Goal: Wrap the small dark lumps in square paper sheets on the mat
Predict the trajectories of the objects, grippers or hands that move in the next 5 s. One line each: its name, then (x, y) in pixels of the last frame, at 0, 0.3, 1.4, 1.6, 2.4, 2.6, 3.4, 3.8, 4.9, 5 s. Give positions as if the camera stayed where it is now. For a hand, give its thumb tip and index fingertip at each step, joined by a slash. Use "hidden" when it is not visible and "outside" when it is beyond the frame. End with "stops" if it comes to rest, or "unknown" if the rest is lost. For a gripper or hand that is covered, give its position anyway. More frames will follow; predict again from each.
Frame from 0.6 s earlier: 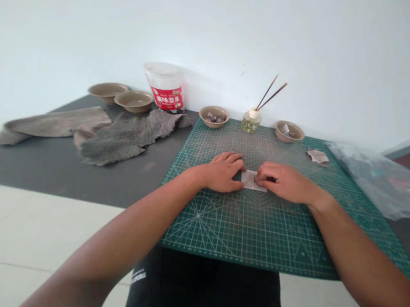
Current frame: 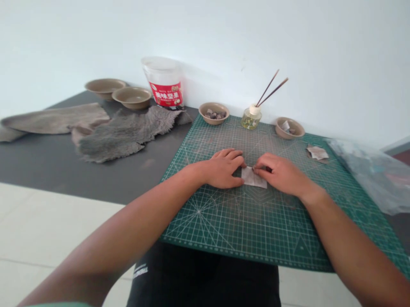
small dark lump: (254, 169) (256, 167) (258, 181) (255, 170) (262, 180) (250, 179) (263, 172) (262, 175) (251, 180) (253, 169)

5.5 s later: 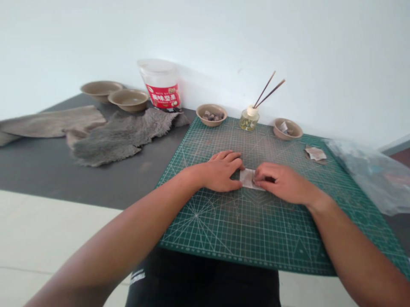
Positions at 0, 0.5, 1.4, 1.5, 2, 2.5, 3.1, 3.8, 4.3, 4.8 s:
small dark lump: (255, 180) (246, 174) (250, 186) (249, 172) (257, 183) (248, 174) (245, 179) (247, 180) (258, 172) (246, 179)
right hand: (252, 182)/(253, 186) (252, 177)/(252, 181) (253, 184)/(254, 188) (255, 175)/(255, 180) (254, 184)/(256, 188) (253, 178)/(253, 182) (253, 179)/(253, 184) (253, 180)/(253, 184) (257, 176)/(258, 180) (254, 180)/(256, 185)

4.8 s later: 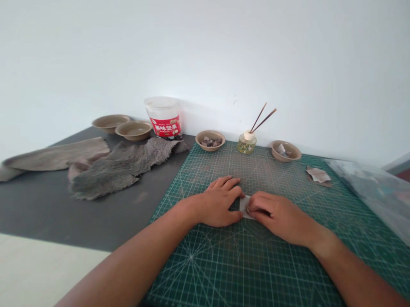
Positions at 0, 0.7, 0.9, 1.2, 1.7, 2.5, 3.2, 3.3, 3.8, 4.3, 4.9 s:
small dark lump: (249, 209) (245, 212) (259, 209) (261, 206) (253, 199) (262, 185) (260, 185) (261, 187) (248, 179) hidden hidden
pale square paper sheet: (246, 207) (246, 207) (246, 207) (246, 207) (246, 207) (246, 207) (246, 207) (246, 207) (246, 207) (270, 192) (268, 194)
left hand: (241, 216)/(244, 198) (241, 216)/(244, 198) (241, 216)/(244, 198) (242, 217)/(244, 198) (248, 213)/(250, 198) (262, 193)/(265, 181) (265, 195)/(266, 182) (267, 195)/(266, 181) (256, 169)/(251, 172) (249, 162)/(246, 171) (249, 164)/(247, 172)
right hand: (257, 210)/(260, 216) (255, 213)/(256, 218) (258, 210)/(259, 215) (259, 211)/(261, 216) (258, 201)/(257, 204) (270, 184)/(266, 184) (270, 188)/(267, 185) (271, 187)/(268, 185) (265, 198)/(261, 186) (267, 204)/(262, 178) (305, 172)/(321, 162)

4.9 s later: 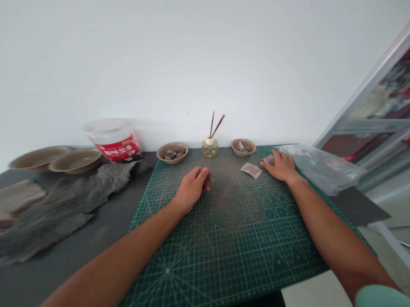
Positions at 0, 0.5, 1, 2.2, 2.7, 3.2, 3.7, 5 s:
brown-stained pale paper sheet: (269, 159) (269, 161) (241, 184) (236, 187) (235, 186) (235, 186) (235, 197) (235, 213)
dark brown paper sheet: hidden hidden hidden (247, 196) (246, 195) (222, 179) (227, 168) (179, 182)
left hand: (209, 169)/(210, 177) (211, 170)/(211, 178) (211, 170)/(211, 179) (211, 171)/(212, 180) (211, 172)/(212, 180) (205, 166)/(206, 175) (236, 199)/(236, 197) (229, 186)/(224, 192)
right hand: (261, 163)/(271, 152) (262, 166)/(274, 155) (242, 192)/(238, 176) (247, 193)/(247, 188) (249, 190)/(248, 182) (234, 183)/(234, 183) (237, 174)/(240, 173) (229, 202)/(224, 189)

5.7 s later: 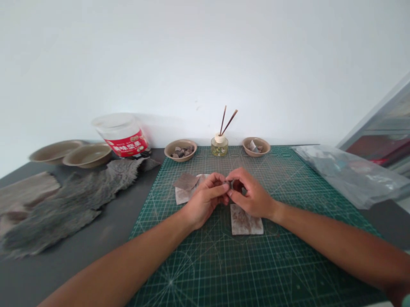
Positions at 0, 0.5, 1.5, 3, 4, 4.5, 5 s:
small dark lump: (229, 184) (233, 191) (235, 192) (240, 187) (229, 204) (230, 206) (236, 201)
left hand: (230, 187)/(225, 184) (231, 195)/(231, 188) (237, 195)/(234, 191) (236, 226)/(241, 204) (227, 213)/(228, 206) (225, 218)/(230, 188) (226, 220)/(228, 203)
right hand: (230, 193)/(226, 183) (237, 200)/(232, 187) (237, 201)/(235, 190) (241, 194)/(240, 183) (231, 210)/(232, 209) (231, 206)/(232, 207) (235, 207)/(237, 210)

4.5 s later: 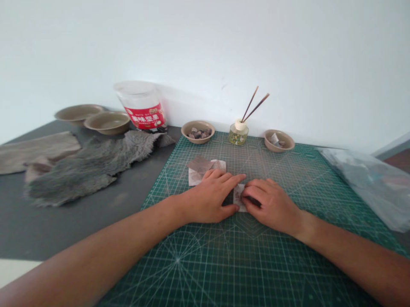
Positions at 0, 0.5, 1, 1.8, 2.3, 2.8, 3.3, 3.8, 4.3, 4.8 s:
small dark lump: (244, 197) (251, 193) (243, 202) (248, 193) (250, 189) (241, 204) (249, 191) (247, 202) (240, 205) (248, 192)
left hand: (237, 209)/(248, 179) (239, 210)/(242, 194) (238, 210)/(241, 193) stops
right hand: (245, 198)/(246, 199) (250, 199)/(251, 203) (248, 204)/(247, 208) (251, 197)/(249, 198) (250, 193)/(249, 194) (246, 205)/(242, 205) (251, 194)/(248, 195) (250, 206)/(247, 206) (247, 207)/(243, 207) (250, 197)/(249, 199)

